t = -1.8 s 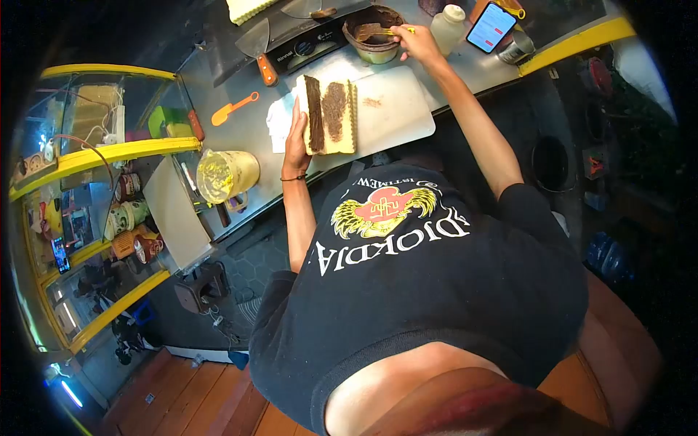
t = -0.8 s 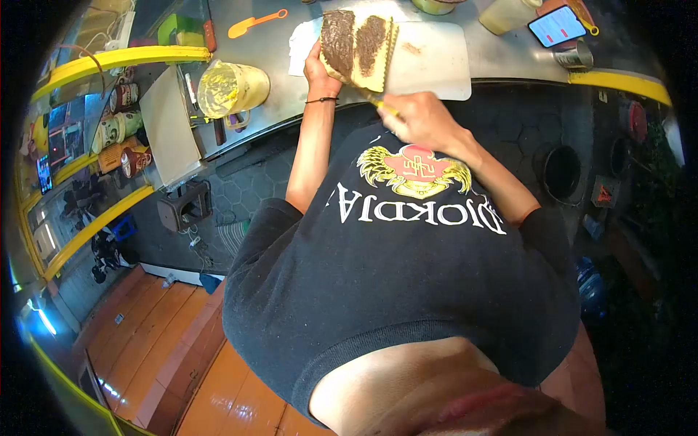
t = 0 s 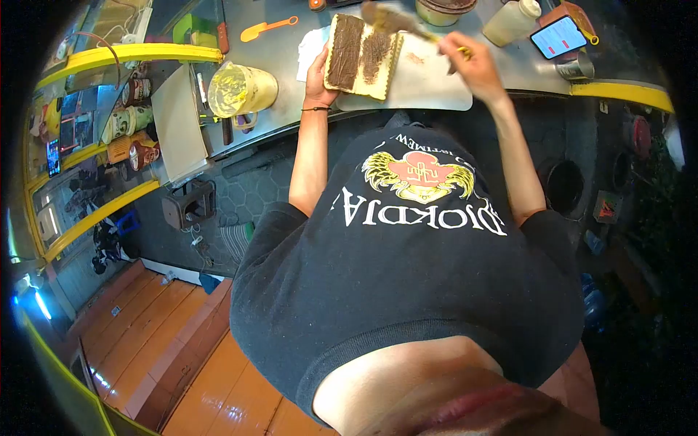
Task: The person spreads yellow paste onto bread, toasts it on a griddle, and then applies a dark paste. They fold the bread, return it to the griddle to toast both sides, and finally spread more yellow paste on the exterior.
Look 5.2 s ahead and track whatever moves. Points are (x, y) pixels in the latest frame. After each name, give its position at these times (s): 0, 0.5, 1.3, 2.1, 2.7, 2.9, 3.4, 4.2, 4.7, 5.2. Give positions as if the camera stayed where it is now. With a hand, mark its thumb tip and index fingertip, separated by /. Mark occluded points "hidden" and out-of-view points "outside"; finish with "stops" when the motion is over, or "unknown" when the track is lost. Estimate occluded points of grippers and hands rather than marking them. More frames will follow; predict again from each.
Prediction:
split bread loaf with chocolate filling: (361, 57) (364, 57) (362, 57) (358, 55) (369, 49) (376, 54) (378, 50) (383, 33) (354, 32) (354, 32)
chocolate-coated yellow spatula: (420, 32) (383, 78) (381, 96) (400, 99) outside stops
white cloth: (310, 51) (310, 51) (310, 51) (310, 51) (310, 51) (310, 51) (310, 51) (343, 34) (305, 49) (304, 64)
left hand: (325, 48)/(339, 35) (324, 50)/(340, 40) (326, 51)/(343, 44) (326, 49)/(341, 40) (348, 45)/(351, 29) (360, 43)/(355, 32) (347, 37)/(363, 33) (335, 45)/(334, 43) (276, 60)/(301, 41) (274, 71)/(293, 52)
right hand: (441, 44)/(438, 50) (410, 81)/(404, 76) (410, 99)/(404, 91) (437, 97)/(437, 93) (485, 11)/(473, 12) (433, 47)/(423, 48) (390, 49)/(389, 49) (392, 58)/(388, 28) (317, 62)/(310, 54) (322, 89)/(303, 79)

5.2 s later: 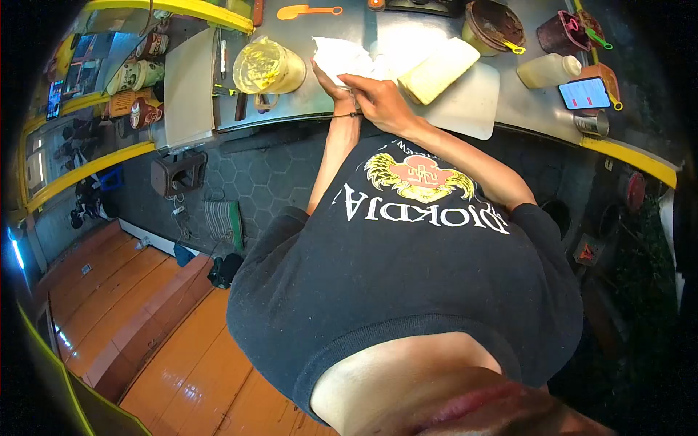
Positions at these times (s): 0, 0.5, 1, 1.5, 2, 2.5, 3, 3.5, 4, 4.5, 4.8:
split bread loaf with chocolate filling: (440, 71) (440, 71) (440, 71) (440, 71) (452, 66) (434, 74) (434, 74) (434, 74) (436, 75) (415, 63) (416, 63)
chocolate-coated yellow spatula: (505, 43) (505, 43) (505, 43) (509, 44) (510, 24) (507, 24) (510, 38) (505, 37) (522, 52) (467, 70) (424, 80)
white cloth: (342, 60) (371, 61) (398, 65) (327, 43) (338, 46) stops
left hand: (309, 59)/(332, 45) (335, 46)/(359, 35) (390, 54)/(390, 58) (372, 38)/(355, 22) (439, 65)/(431, 38) (454, 29)/(452, 17) (474, 46)/(470, 29) (480, 49)/(474, 29) (464, 65)/(451, 24) (390, 39)/(409, 36) (389, 38)/(409, 35)
right hand: (358, 90)/(343, 75) (399, 55)/(391, 47) (412, 56)/(408, 52) (514, 50)/(521, 43) (525, 20)/(532, 23) (510, 17)/(517, 25) (521, 34)/(513, 44) (513, 31)/(510, 41) (539, 66)/(527, 71) (486, 89)/(476, 88) (438, 106)/(437, 100)

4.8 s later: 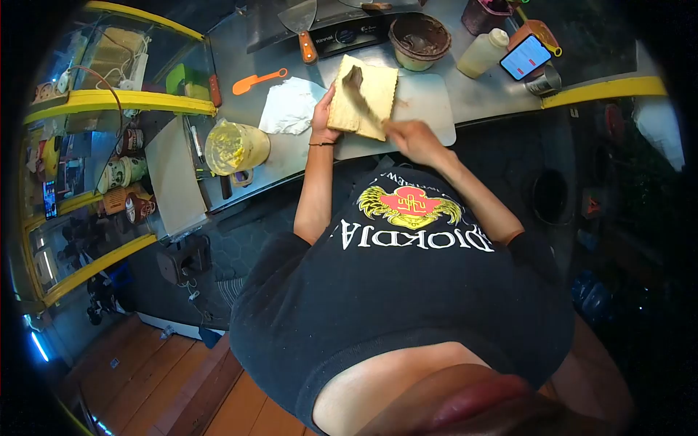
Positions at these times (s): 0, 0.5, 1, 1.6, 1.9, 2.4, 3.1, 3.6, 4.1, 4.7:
chocolate-coated yellow spatula: (371, 111) (386, 93) (403, 85) (396, 91) (390, 125) (383, 118) (386, 104) (380, 127) (394, 87) (399, 81)
right hand: (393, 130)/(390, 125) (412, 100)/(406, 98) (424, 97)/(416, 90) (417, 109)/(411, 103) (415, 130)/(406, 124) (406, 114)/(400, 112) (406, 109)/(400, 105) (404, 129)/(397, 123) (415, 99)/(410, 94) (410, 94)/(404, 92)

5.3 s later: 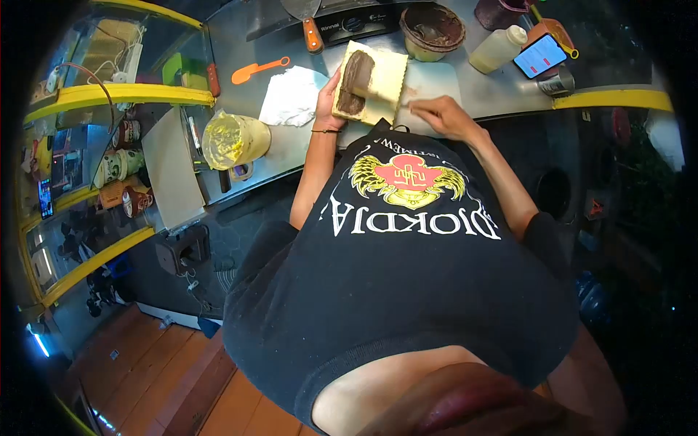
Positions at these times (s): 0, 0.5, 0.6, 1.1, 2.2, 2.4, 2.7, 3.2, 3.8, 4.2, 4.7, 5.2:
split bread loaf with chocolate filling: (370, 85) (369, 85) (369, 85) (387, 87) (374, 78) (371, 82) (370, 81) (371, 82) (371, 85) (372, 85) (373, 85) (379, 84)
chocolate-coated yellow spatula: (393, 101) (389, 119) (398, 102) (415, 68) (425, 52) (411, 60) (400, 86) (404, 70) (398, 93) (399, 105) (414, 102) (408, 113)
left hand: (337, 71)/(352, 60) (334, 72)/(353, 65) (335, 70)/(352, 60) (378, 62)/(374, 40) (350, 55)/(364, 43) (336, 65)/(353, 54) (336, 63)/(352, 56) (334, 68)/(351, 59) (335, 74)/(351, 63) (335, 74)/(349, 63) (334, 71)/(350, 64) (342, 68)/(354, 59)
right hand: (419, 108)/(414, 100) (415, 119)/(410, 112) (421, 108)/(414, 106) (425, 76)/(415, 77) (440, 62)/(431, 63) (429, 69)/(425, 64) (424, 90)/(419, 85) (426, 84)/(421, 78) (424, 94)/(419, 92) (423, 106)/(415, 105) (439, 109)/(433, 102) (438, 117)/(433, 110)

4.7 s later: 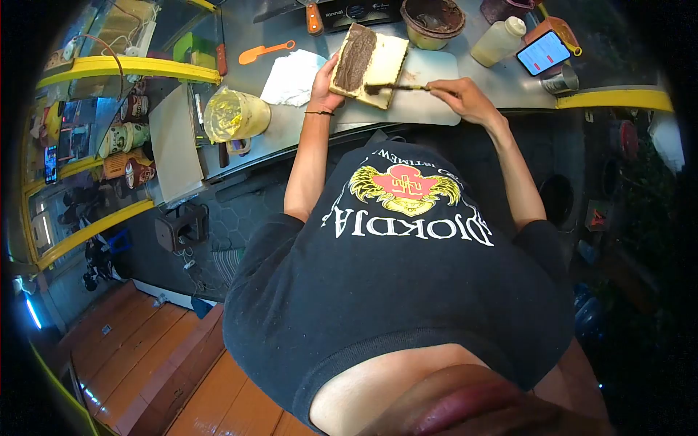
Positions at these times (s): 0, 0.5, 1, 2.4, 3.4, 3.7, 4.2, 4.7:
split bread loaf with chocolate filling: (369, 66) (371, 64) (383, 62) (372, 92) (378, 78) stops
chocolate-coated yellow spatula: (411, 87) (404, 97) (449, 27) stops
clear plastic jug of yellow paste: (236, 116) (236, 116) (236, 116) (236, 116) (246, 110) (248, 110) (252, 112) (230, 110)
yellow butter spatula: hidden hidden hidden (239, 124) (234, 102) (247, 106) (247, 126) (241, 95)
left hand: (335, 54)/(351, 48) (341, 51)/(354, 43) (401, 68)/(376, 38) (298, 120)/(304, 122) (253, 132)/(218, 131) (257, 133)/(221, 128) (261, 136)/(226, 131) (246, 127)/(219, 128)
right hand: (433, 93)/(428, 86) (431, 100)/(427, 93) (484, 25)/(476, 29) (323, 72)/(328, 67) (223, 92)/(224, 87) (247, 104)/(252, 101) (241, 123)/(247, 123) (248, 83)/(251, 91)

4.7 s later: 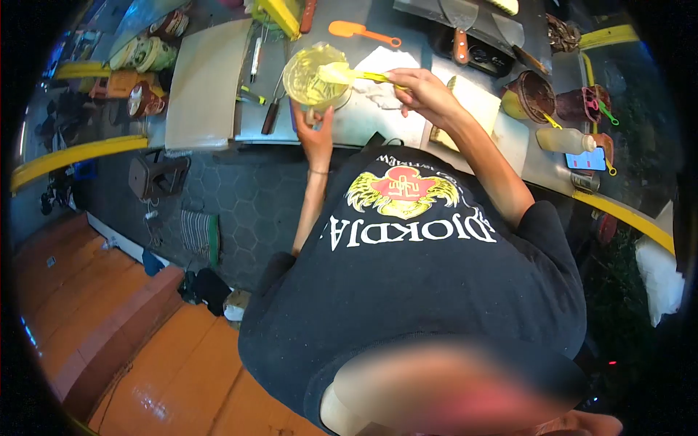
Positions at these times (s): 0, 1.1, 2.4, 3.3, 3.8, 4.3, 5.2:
white cloth: (384, 78) (386, 75) (403, 65) stops
clear plastic jug of yellow paste: (317, 78) (333, 72) stops
yellow butter spatula: (360, 75) outside outside outside (506, 3) (490, 8) (519, 6)
metal scraper with orange wooden handle: (460, 29) (460, 29) outside outside outside outside outside
left hand: (334, 108)/(298, 92) (379, 120)/(384, 115) outside outside outside outside outside
right hand: (390, 74)/(382, 81) (400, 88)/(400, 73) (523, 6)/(522, 10) (496, 7)/(491, 4) (515, 17)/(510, 11) (495, 24)/(490, 18) (509, 17)/(508, 8)

